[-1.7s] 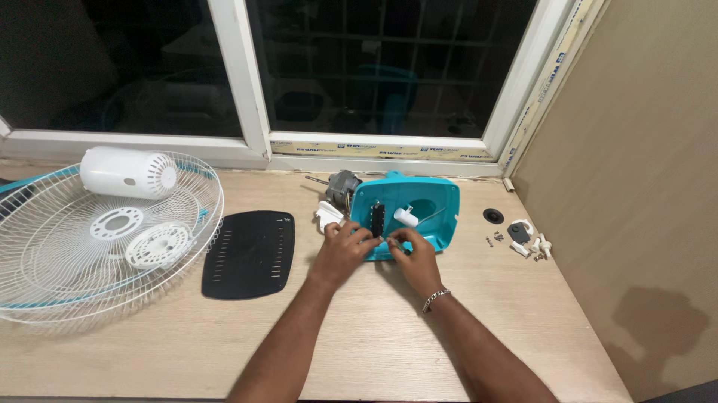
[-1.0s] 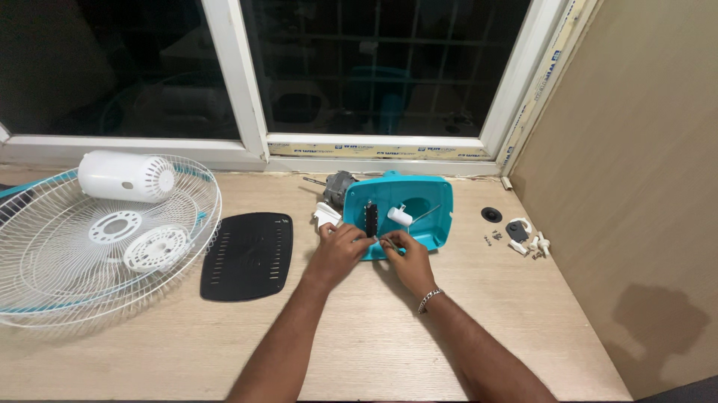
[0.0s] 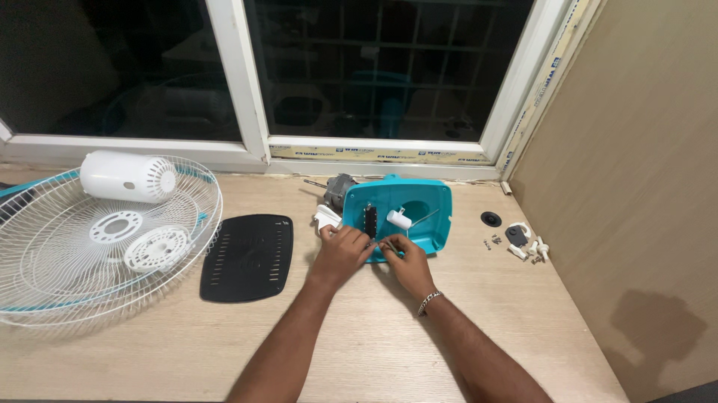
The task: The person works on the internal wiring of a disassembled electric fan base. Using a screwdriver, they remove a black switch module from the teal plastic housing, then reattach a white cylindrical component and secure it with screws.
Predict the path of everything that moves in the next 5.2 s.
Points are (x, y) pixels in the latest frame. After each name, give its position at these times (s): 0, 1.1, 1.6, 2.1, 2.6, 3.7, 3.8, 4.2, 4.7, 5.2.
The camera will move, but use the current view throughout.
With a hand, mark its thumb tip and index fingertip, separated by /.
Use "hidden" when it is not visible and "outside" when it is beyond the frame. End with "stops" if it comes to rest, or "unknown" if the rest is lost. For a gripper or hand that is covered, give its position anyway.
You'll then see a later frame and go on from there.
small metal screw: hidden (374, 244) (322, 258) (272, 271) stops
left hand: (374, 248)/(366, 244) (373, 248)/(367, 241) (283, 265)/(278, 261) (282, 253)/(273, 253) (366, 212)/(342, 185) (375, 221)/(373, 207) stops
right hand: (382, 245)/(383, 245) (380, 249)/(382, 246) (378, 251)/(380, 247) (382, 246)/(383, 249) (392, 241)/(388, 230) (390, 224)/(374, 230) stops

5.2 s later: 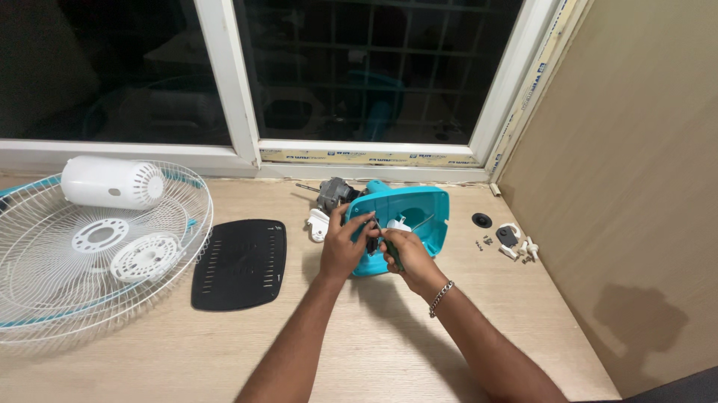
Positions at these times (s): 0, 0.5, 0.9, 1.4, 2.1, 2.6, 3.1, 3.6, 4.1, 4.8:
green-handled screwdriver: (390, 247) (390, 245) (383, 226) (387, 234) (392, 245) (389, 244) (386, 244) (381, 233) (372, 221) (382, 243)
right hand: (386, 230)/(372, 236) (387, 228)/(373, 235) (389, 227)/(386, 235) (385, 228)/(385, 227) (387, 227)/(381, 238) (382, 223)/(377, 235) (382, 226)/(375, 237) (379, 224)/(377, 241) (379, 229)/(387, 237) (377, 223)/(367, 235)

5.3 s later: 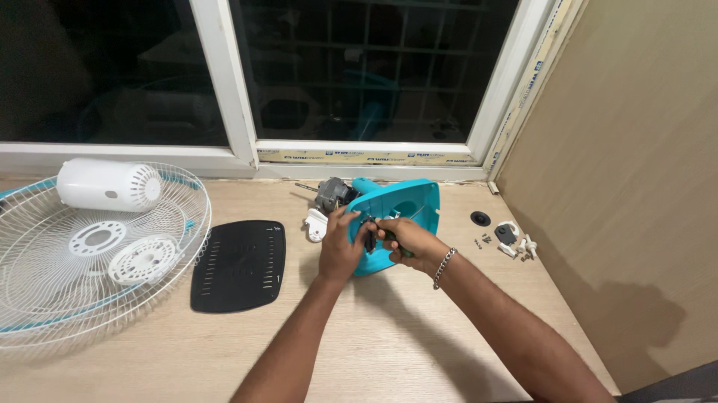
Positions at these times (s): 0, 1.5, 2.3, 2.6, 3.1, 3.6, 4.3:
green-handled screwdriver: (390, 235) (400, 226) (405, 223) hidden hidden hidden (390, 222)
right hand: (378, 218)/(380, 233) (397, 228)/(390, 225) (400, 226)/(394, 219) (433, 220)/(453, 208) (571, 244)/(607, 220) (643, 244)/(665, 210) (377, 228)/(380, 222)

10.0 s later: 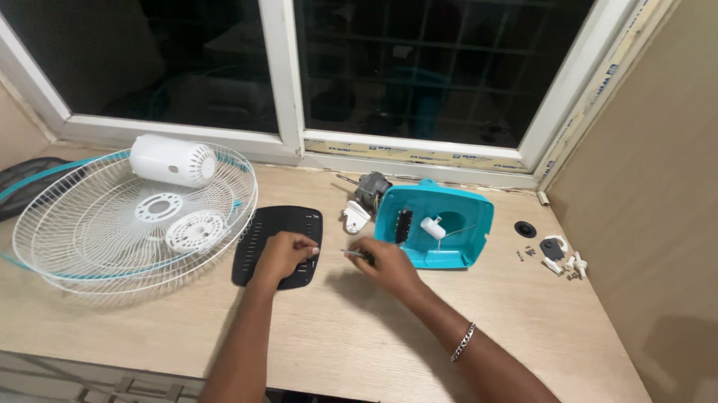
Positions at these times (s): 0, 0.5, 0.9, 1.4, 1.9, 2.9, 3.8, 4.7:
green-handled screwdriver: (361, 255) (354, 261) (365, 255) (433, 228) (454, 246) (447, 239) (448, 242) (442, 212)
small metal screw: (315, 251) (310, 264) stops
left hand: (317, 251)/(315, 244) (311, 258)/(310, 253) (311, 259)/(309, 256) (371, 212)/(368, 196) (431, 227)/(436, 216) (435, 227)/(433, 217) (429, 204)/(437, 181) (427, 194)/(426, 181)
right hand: (352, 258)/(352, 248) (342, 266)/(345, 263) (353, 260)/(356, 255) (432, 231)/(425, 216) (458, 234)/(443, 237) (447, 232)/(435, 236) (450, 229)/(435, 234) (446, 221)/(448, 228)

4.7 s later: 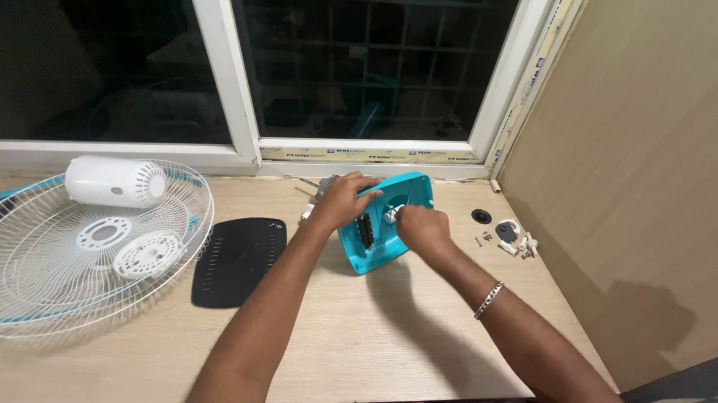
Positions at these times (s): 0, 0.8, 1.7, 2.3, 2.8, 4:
green-handled screwdriver: (398, 210) (397, 217) (399, 215) (422, 233) (405, 254) (397, 225)
left hand: (380, 195)/(379, 183) (380, 195)/(379, 183) (379, 197)/(378, 184) (388, 222)/(396, 202) (386, 222)/(390, 216) (385, 222)/(390, 216)
right hand: (403, 219)/(406, 226) (408, 222)/(406, 221) (406, 221)/(405, 212) (419, 226)/(412, 221) (404, 237)/(391, 237) (399, 227)/(398, 222)

